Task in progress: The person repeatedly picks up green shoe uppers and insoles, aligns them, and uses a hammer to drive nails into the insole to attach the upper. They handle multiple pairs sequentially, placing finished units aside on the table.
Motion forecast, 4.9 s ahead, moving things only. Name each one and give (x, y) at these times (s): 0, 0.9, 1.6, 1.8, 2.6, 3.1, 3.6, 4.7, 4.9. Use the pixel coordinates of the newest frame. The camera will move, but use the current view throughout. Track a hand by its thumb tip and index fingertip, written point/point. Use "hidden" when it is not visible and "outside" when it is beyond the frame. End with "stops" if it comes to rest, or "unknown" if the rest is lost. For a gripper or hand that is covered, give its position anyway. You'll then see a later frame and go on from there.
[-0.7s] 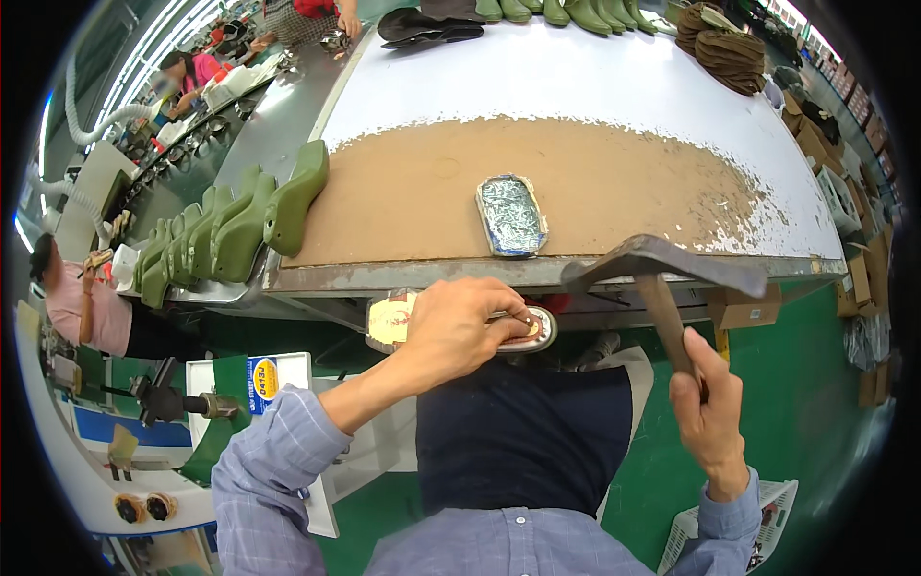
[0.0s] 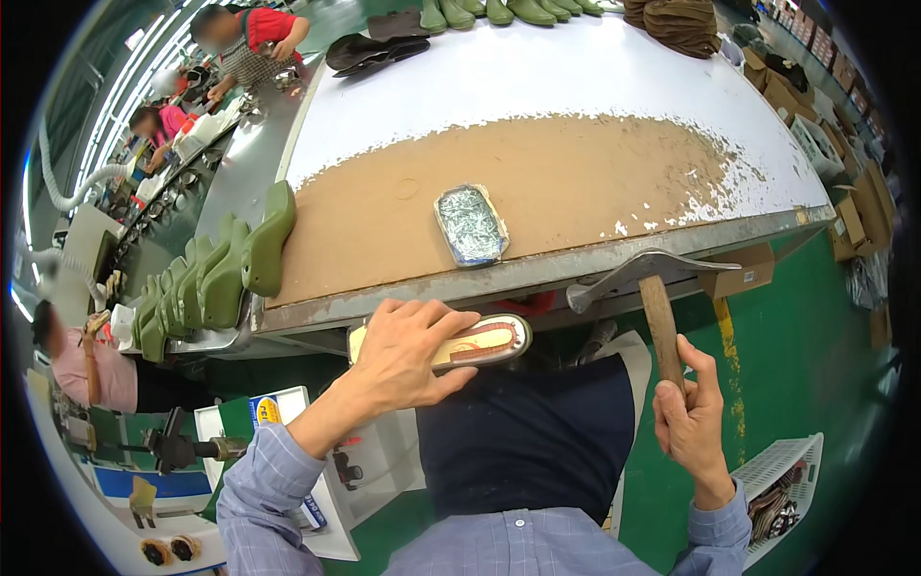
wooden-handled hammer: (656, 305) (803, 282) (580, 325) (687, 355) (602, 201) (616, 176) (631, 187) stops
green shoe last with insole: (439, 343) (440, 342) (436, 342) (440, 342) (434, 340) (297, 232) (316, 231) (274, 231) (269, 232)
left hand: (468, 372)/(472, 322) (473, 371)/(476, 321) (475, 367)/(473, 321) (479, 367)/(476, 321) (473, 367)/(471, 319) (287, 254)/(251, 228) (327, 235)/(293, 213) (288, 235)/(253, 216) (323, 222)/(317, 190)
right hand: (661, 387)/(675, 336) (691, 421)/(724, 361) (638, 390)/(658, 342) (635, 416)/(658, 368) (644, 266)/(635, 223) (645, 233)/(638, 201) (648, 228)/(641, 197) (640, 229)/(634, 200) (639, 229)/(633, 200)

